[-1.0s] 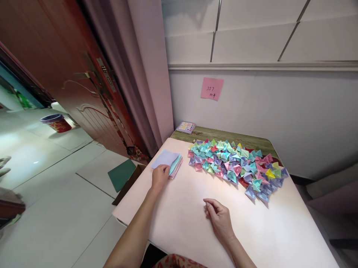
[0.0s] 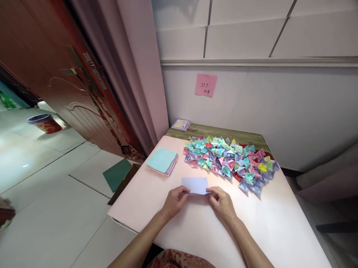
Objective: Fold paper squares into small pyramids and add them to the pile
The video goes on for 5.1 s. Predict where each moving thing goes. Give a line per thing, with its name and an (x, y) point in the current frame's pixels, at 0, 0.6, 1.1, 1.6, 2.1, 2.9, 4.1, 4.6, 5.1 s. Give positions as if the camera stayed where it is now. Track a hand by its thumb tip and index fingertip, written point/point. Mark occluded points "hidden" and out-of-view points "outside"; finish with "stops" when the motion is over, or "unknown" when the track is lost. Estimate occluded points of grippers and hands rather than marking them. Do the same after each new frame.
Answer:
lavender paper square: (195, 185) (193, 183) (190, 183) (194, 183) (199, 174) (206, 170) (213, 180) (215, 190) (204, 178)
left hand: (186, 194)/(190, 193) (194, 198)/(198, 197) (191, 198)/(195, 193) (199, 197)/(196, 209) (203, 176)/(202, 174) (211, 178)/(209, 176) (209, 176)/(211, 181) (211, 186)/(209, 190) (205, 177)/(209, 177)
right hand: (211, 196)/(206, 191) (203, 185)/(208, 178) (198, 187)/(202, 186) (202, 182)/(205, 174) (214, 192)/(214, 174) (216, 180)/(220, 176) (214, 182)/(215, 180) (209, 176)/(209, 181) (217, 171)/(213, 172)

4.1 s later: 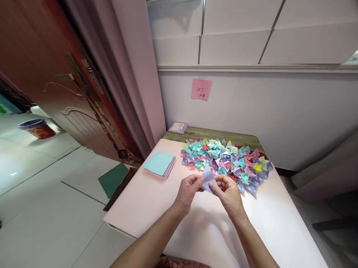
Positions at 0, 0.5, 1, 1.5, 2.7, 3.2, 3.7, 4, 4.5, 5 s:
lavender paper square: (208, 179) (211, 190) (200, 179) (206, 186) (214, 195) (205, 176) stops
left hand: (205, 177)/(207, 181) (207, 186)/(206, 190) (201, 178)/(205, 177) (205, 182)/(209, 184) (205, 196)/(209, 197) (209, 182)/(212, 189) (207, 181)/(208, 179) (206, 180)/(207, 180) stops
right hand: (210, 183)/(211, 180) (205, 177)/(205, 182) (213, 171)/(209, 173) (208, 175)/(207, 180) (210, 192)/(207, 183) (211, 179)/(211, 184) (212, 182)/(214, 173) (212, 182)/(213, 173) (213, 184)/(211, 184) (212, 186)/(206, 180)

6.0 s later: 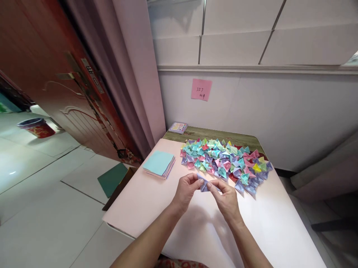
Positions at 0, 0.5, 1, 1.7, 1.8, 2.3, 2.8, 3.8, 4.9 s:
lavender paper square: (204, 185) (206, 187) (206, 189) (208, 192) (208, 192) (209, 192) (210, 194) (203, 181) (206, 184)
left hand: (205, 180)/(204, 182) (205, 183)/(205, 188) (205, 184)/(206, 189) (207, 185)/(207, 191) (207, 184)/(207, 191) (207, 185)/(207, 189) (207, 189)/(211, 193) (206, 187)/(208, 191) (211, 188)/(212, 190)
right hand: (208, 183)/(207, 186) (210, 183)/(209, 188) (210, 184)/(209, 192) (212, 181)/(209, 189) (212, 182)/(209, 189) (211, 185)/(210, 188) (209, 194)/(210, 193) (220, 180)/(213, 179) (210, 185)/(211, 178)

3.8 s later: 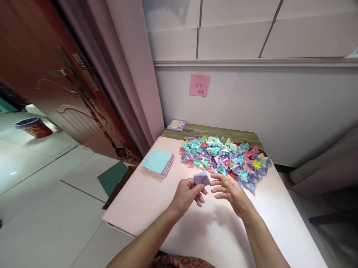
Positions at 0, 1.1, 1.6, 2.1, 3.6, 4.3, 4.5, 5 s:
lavender paper square: (202, 179) (204, 182) (204, 178) (204, 179) (204, 176) (206, 191) (205, 193) (205, 182)
left hand: (205, 185)/(207, 189) (210, 186)/(211, 188) (210, 181)/(211, 183) (203, 178)/(206, 185) (202, 179)/(201, 182) (205, 183)/(205, 182) (204, 184)/(199, 176) (204, 184)/(201, 184)
right hand: (219, 178)/(212, 177) (209, 183)/(210, 176) (210, 187)/(206, 184) (206, 183)/(207, 176) (209, 181)/(210, 178) (204, 182)/(202, 184) (204, 185)/(204, 188) (209, 180)/(208, 181)

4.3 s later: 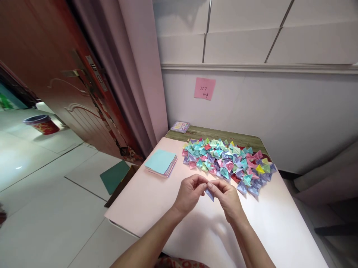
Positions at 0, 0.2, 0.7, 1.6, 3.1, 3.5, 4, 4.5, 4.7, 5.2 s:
lavender paper square: (210, 193) (208, 195) (209, 184) (209, 182) (207, 183) (208, 183) (213, 184) (209, 186) (209, 186) (213, 189)
left hand: (209, 185)/(209, 184) (208, 186)/(203, 178) (208, 186)/(205, 186) (209, 184)/(203, 183) (212, 187)/(205, 177) (212, 186)/(210, 189) (216, 196)/(215, 191) (215, 194)/(214, 193) (215, 191)/(213, 191) (213, 187)/(212, 196)
right hand: (208, 184)/(206, 186) (208, 186)/(207, 190) (213, 182)/(212, 183) (213, 184)/(214, 183) (210, 186)/(209, 180) (213, 187)/(209, 183) (223, 195)/(211, 188) (215, 191)/(211, 183) (215, 190)/(211, 185) (217, 190)/(214, 192)

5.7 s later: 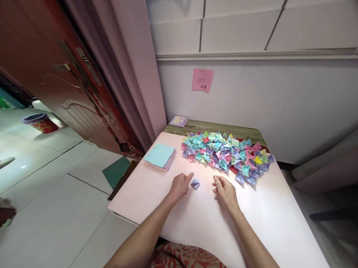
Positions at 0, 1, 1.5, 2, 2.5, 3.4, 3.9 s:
left hand: (193, 174)/(189, 184) (189, 182)/(191, 184) (191, 182)/(194, 183) (192, 184)/(197, 185) (196, 188)/(195, 189) (195, 183)/(199, 186) (197, 182)/(198, 185)
right hand: (215, 178)/(213, 179) (196, 183)/(195, 184) (202, 184)/(201, 186) (204, 188)/(199, 185) (202, 188)/(204, 191) (205, 187)/(203, 186) (205, 183)/(202, 185)

